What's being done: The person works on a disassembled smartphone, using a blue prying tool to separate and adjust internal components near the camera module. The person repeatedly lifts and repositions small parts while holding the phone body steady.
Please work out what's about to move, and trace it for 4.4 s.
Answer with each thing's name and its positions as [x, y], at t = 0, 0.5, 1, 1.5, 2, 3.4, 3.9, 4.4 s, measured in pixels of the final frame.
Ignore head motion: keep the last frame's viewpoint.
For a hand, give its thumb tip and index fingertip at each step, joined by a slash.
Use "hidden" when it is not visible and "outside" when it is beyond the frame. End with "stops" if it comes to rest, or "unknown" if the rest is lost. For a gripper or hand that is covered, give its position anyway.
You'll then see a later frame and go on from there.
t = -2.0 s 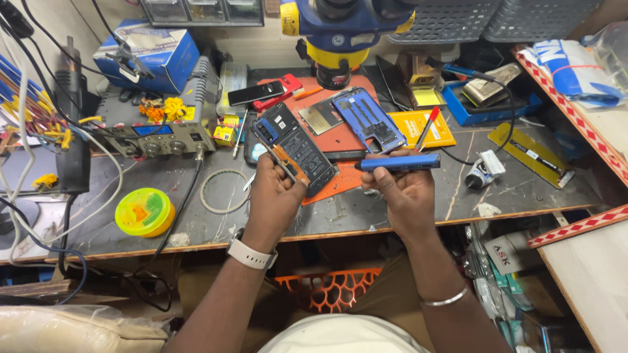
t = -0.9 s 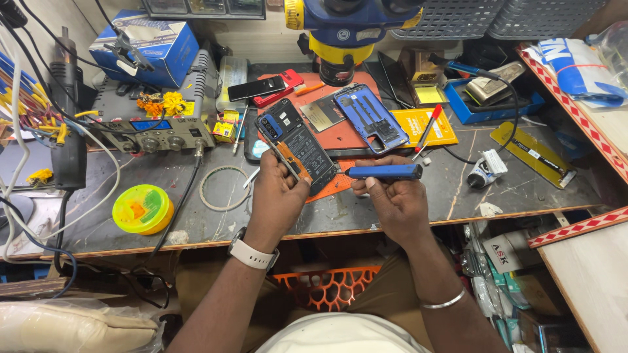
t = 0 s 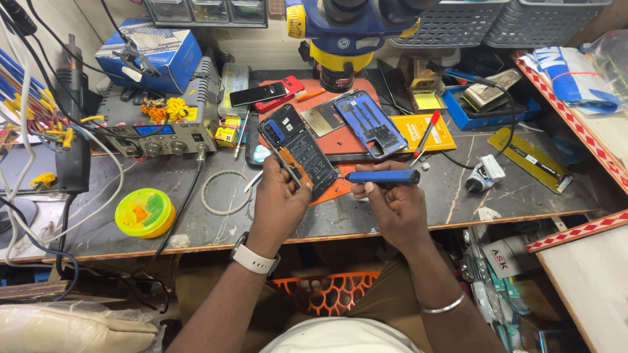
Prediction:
blue pen-shaped electric screwdriver: [382, 176] [380, 179] [381, 179] [378, 182] [420, 151] [353, 181] [334, 194] [337, 190]
right hand: [369, 185]/[371, 170] [368, 186]/[374, 171] [367, 187]/[374, 172] [364, 188]/[370, 173] [417, 144]/[411, 143] [349, 187]/[348, 173] [339, 202]/[331, 187] [337, 197]/[333, 185]

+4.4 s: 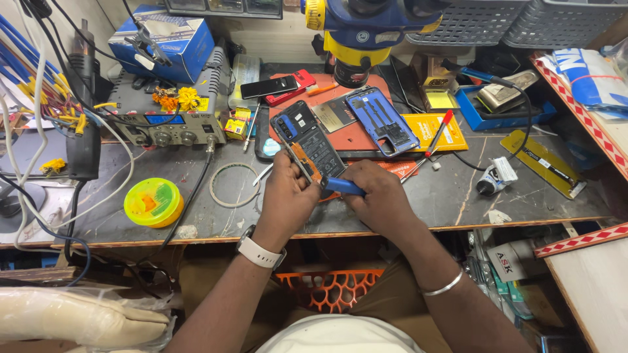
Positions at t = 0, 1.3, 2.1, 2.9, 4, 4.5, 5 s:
blue pen-shaped electric screwdriver: [344, 186] [385, 187] [377, 196] [376, 196] [376, 196] [421, 115] [370, 99]
right hand: [344, 194]/[341, 182] [370, 194]/[374, 178] [362, 200]/[367, 184] [361, 199]/[362, 188] [360, 199]/[362, 188] [404, 132]/[407, 127] [383, 112]/[382, 102]

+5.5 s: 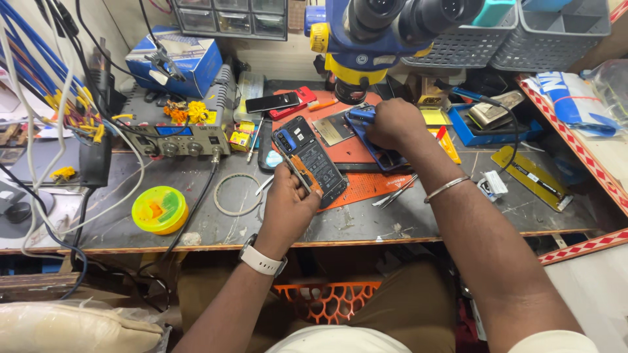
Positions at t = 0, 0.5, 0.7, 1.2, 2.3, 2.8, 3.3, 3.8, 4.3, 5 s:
opened black smartphone body: [309, 162] [311, 162] [306, 163] [297, 163] [338, 214] [342, 212] [340, 212] [335, 199] [305, 178] [297, 173]
blue pen-shaped electric screwdriver: [364, 115] [398, 163] [362, 182] [377, 180] [342, 175] [338, 173] [333, 173] [454, 159] [395, 180] [387, 132]
left hand: [319, 192]/[306, 160] [318, 191]/[306, 162] [315, 189]/[303, 160] [306, 185]/[293, 158] [334, 194]/[327, 207] [335, 196]/[330, 207] [334, 195]/[329, 208] [325, 186]/[328, 200] [287, 166]/[300, 168] [275, 170]/[288, 161]
right hand: [373, 129]/[385, 126] [387, 186]/[390, 183] [362, 197]/[369, 182] [369, 195]/[374, 179] [346, 183]/[342, 153] [347, 180]/[335, 148] [343, 180]/[328, 147] [453, 160]/[442, 159] [382, 188]/[392, 173] [384, 148]/[391, 137]

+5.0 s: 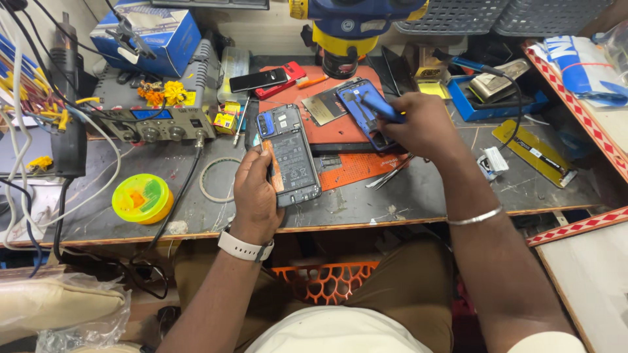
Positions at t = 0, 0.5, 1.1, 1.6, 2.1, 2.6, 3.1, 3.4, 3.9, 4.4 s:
opened black smartphone body: [289, 155] [295, 157] [316, 174] [331, 192] [331, 192] [332, 195] [330, 191] [328, 191] [331, 198] [332, 197]
blue pen-shaped electric screwdriver: [383, 108] [357, 115] [391, 100] [363, 145] [361, 144] [364, 127] [365, 119] [429, 137] [417, 162] [411, 163]
left hand: [265, 152]/[279, 142] [274, 151]/[287, 145] [301, 161]/[315, 160] [322, 180]/[332, 179] [323, 179]/[332, 176] [322, 183]/[332, 181] [320, 179]/[331, 178] [322, 177]/[330, 147] [325, 181]/[335, 151] [323, 182]/[334, 151]
right hand: [380, 126]/[386, 113] [367, 127]/[370, 121] [381, 119]/[380, 118] [358, 156]/[359, 142] [356, 157]/[362, 148] [358, 159]/[358, 149] [360, 142]/[361, 145] [430, 133]/[409, 140] [402, 169]/[415, 154] [397, 172]/[408, 156]

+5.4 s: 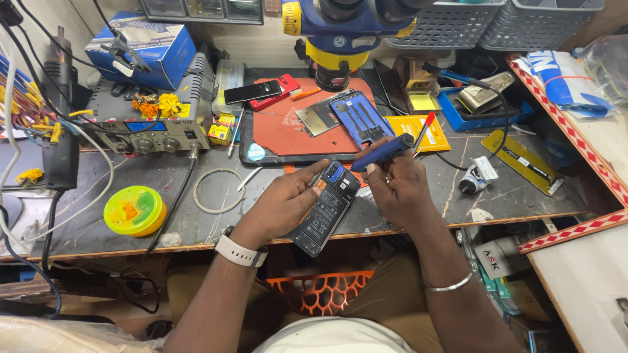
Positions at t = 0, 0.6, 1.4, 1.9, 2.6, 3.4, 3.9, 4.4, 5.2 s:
blue pen-shaped electric screwdriver: [382, 154] [382, 154] [397, 147] [373, 121] [345, 125] [356, 150] [357, 152] [357, 145] [356, 146]
right hand: [369, 164]/[368, 155] [371, 165]/[370, 153] [390, 156]/[393, 141] [370, 137]/[376, 120] [359, 135]/[362, 131] [348, 166]/[348, 164] [353, 170]/[354, 166] [355, 175]/[352, 168] [354, 177]/[351, 169]

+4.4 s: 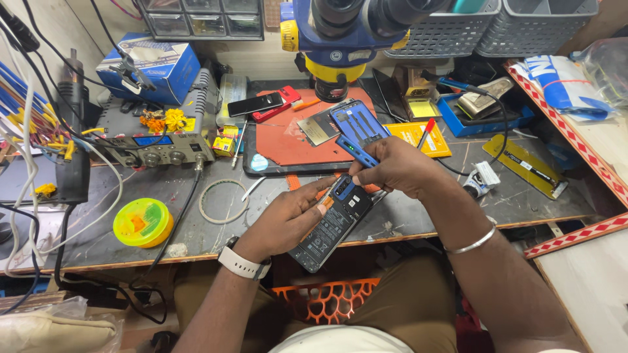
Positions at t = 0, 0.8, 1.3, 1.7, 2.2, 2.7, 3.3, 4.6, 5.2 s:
blue pen-shaped electric screwdriver: [358, 153] [358, 154] [355, 153] [358, 153] [358, 153] [357, 153] [421, 142] [405, 177] [407, 177]
right hand: [357, 183]/[355, 176] [357, 184]/[353, 176] [357, 184]/[355, 176] [356, 185]/[353, 178] [353, 182]/[352, 177] [352, 181]/[351, 177] [411, 148]/[404, 147] [389, 184]/[392, 170] [390, 185]/[393, 171]

